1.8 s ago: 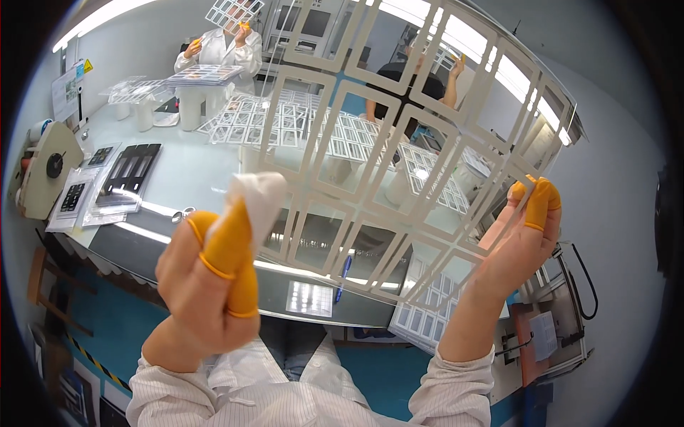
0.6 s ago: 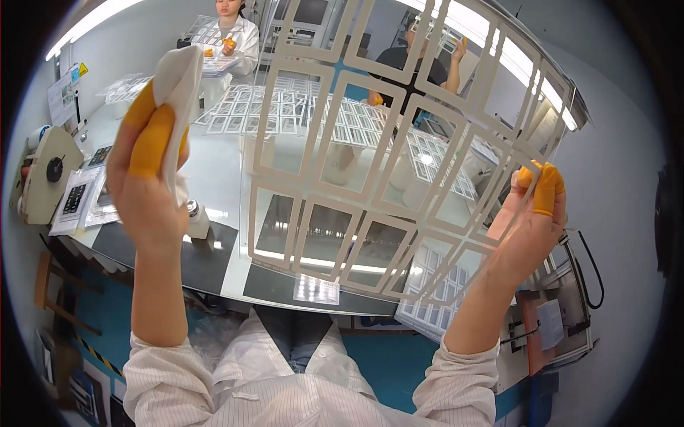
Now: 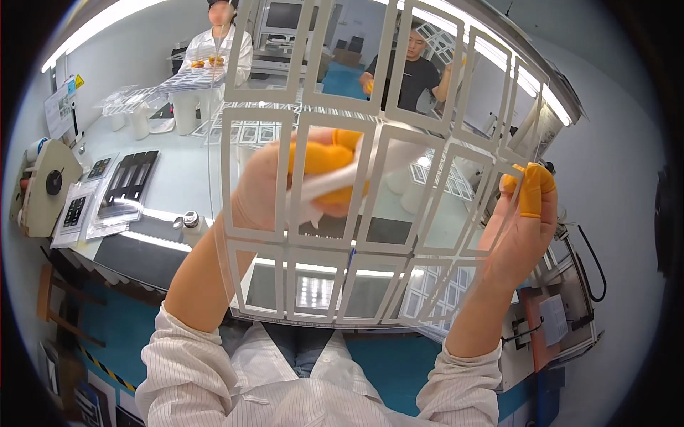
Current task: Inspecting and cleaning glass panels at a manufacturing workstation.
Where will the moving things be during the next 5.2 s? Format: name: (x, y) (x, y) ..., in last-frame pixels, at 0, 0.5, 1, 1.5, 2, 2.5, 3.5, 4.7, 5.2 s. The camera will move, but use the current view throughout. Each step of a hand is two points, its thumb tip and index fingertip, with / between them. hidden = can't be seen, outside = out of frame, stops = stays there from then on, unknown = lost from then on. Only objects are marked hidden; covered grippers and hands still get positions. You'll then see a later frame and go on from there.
clear glass panel with grid of white frames: (385, 171) (391, 165) (427, 182) (420, 187) (414, 203) (409, 210) (398, 209) (350, 216) (355, 207)
white wiping cloth: (358, 173) (279, 164) (257, 168) (275, 176) (285, 178) (265, 171) (255, 162) (179, 62) (442, 241)
left hand: (321, 144)/(370, 155) (263, 131)/(292, 129) (233, 157)/(267, 143) (247, 179)/(283, 155) (272, 201)/(285, 169) (261, 174)/(269, 158) (236, 149)/(261, 145) (168, 57)/(187, 56) (392, 269)/(435, 243)
right hand: (540, 182)/(530, 167) (542, 192)/(535, 176) (547, 200)/(543, 188) (542, 228)/(539, 211) (539, 234)/(535, 220) (528, 241)/(526, 225) (531, 243)/(533, 222) (498, 252)/(500, 229) (489, 254)/(494, 238)

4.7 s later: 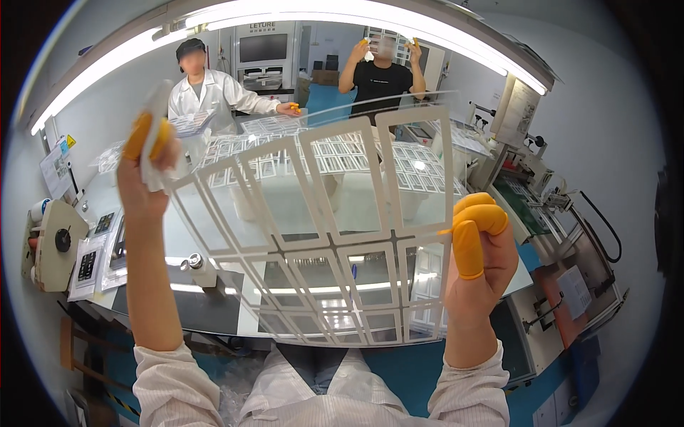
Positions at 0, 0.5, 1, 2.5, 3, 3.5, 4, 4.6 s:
clear glass panel with grid of white frames: (315, 235) (318, 226) (346, 239) (355, 234) (360, 223) (387, 205) (378, 207) (354, 239)
white wiping cloth: (156, 126) (400, 241) (334, 118) (241, 131) (206, 142) (206, 157) (203, 147) (325, 215)
left hand: (146, 123)/(162, 120) (363, 276)/(389, 245) (313, 199)/(308, 164) (228, 203)/(223, 170) (204, 208)/(193, 180) (206, 213)/(198, 196) (217, 211)/(197, 174) (265, 195)/(314, 188)
right hand: (462, 241)/(464, 218) (450, 245)/(455, 228) (446, 246)/(454, 235) (483, 229)/(481, 221) (500, 220)/(495, 202) (517, 205)/(508, 191) (522, 213)/(515, 195) (501, 218)/(496, 196)

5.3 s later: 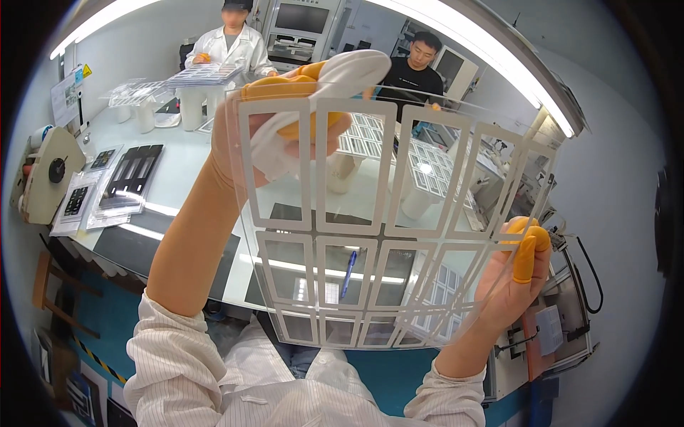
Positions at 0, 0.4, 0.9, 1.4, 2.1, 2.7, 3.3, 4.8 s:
clear glass panel with grid of white frames: (385, 235) (404, 225) (404, 228) (407, 233) (420, 223) (423, 217) (463, 191) (469, 190)
white wiping cloth: (321, 94) (284, 140) (351, 173) (301, 100) (345, 183) (282, 63) (272, 151) (297, 169)
left hand: (266, 76)/(331, 76) (261, 125)/(303, 119) (287, 152)/(337, 147) (252, 84)/(308, 71) (306, 230)/(307, 207) (268, 137)/(258, 118) (264, 184)/(264, 158) (318, 190)/(307, 153)
right hand: (533, 253)/(533, 228) (535, 253)/(534, 231) (533, 249)/(533, 227) (536, 259)/(536, 236) (540, 256)/(542, 232) (541, 253)/(540, 232) (563, 219)/(553, 212) (576, 224)/(567, 217)

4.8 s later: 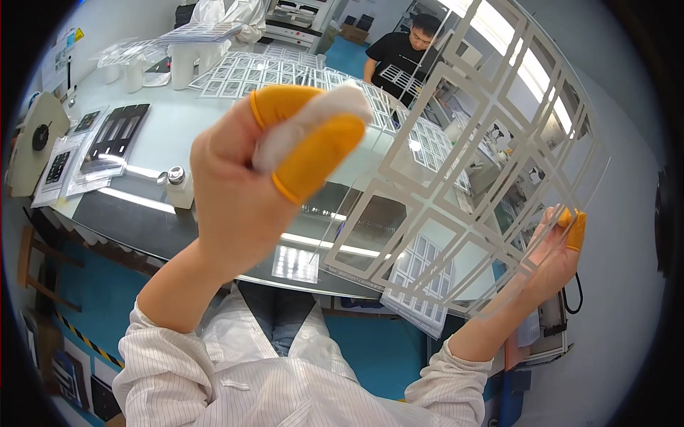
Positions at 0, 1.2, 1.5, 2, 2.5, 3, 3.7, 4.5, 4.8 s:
clear glass panel with grid of white frames: (481, 171) (485, 173) (500, 162) (500, 154) (533, 124) (518, 119) (471, 133) (343, 117) (359, 99)
white wiping cloth: (321, 115) (366, 81) (335, 110) (363, 169) (391, 87) (374, 81) (384, 214) (335, 168) (360, 125)
left hand: (346, 143)/(333, 98) (342, 133)/(339, 105) (329, 148)/(319, 131) (352, 194)/(355, 164) (391, 124)/(389, 81) (359, 114)/(356, 78) (387, 236)/(370, 225) (336, 144)/(339, 157) (362, 108)/(363, 118)
right hand: (583, 223)/(576, 214) (581, 220)/(574, 209) (586, 211)/(578, 203) (583, 208)/(575, 202) (613, 195)/(605, 184) (619, 191)/(611, 181) (588, 169)/(581, 164) (335, 279)/(333, 274) (326, 313)/(325, 304)

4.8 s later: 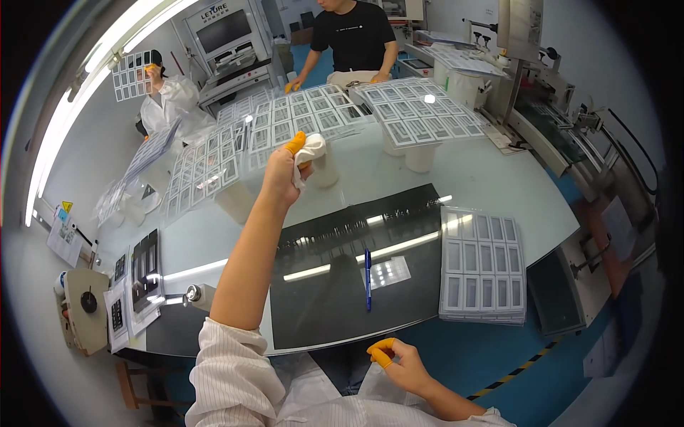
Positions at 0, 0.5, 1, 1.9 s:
white wiping cloth: (310, 152) (307, 170) (313, 173) hidden
left hand: (299, 134)/(308, 143) (300, 148)/(308, 163) (307, 155)/(317, 164) (192, 289)/(188, 281)
right hand: (377, 358)/(375, 349) (375, 345)/(371, 337) (401, 327)/(400, 321) (450, 313)/(458, 288)

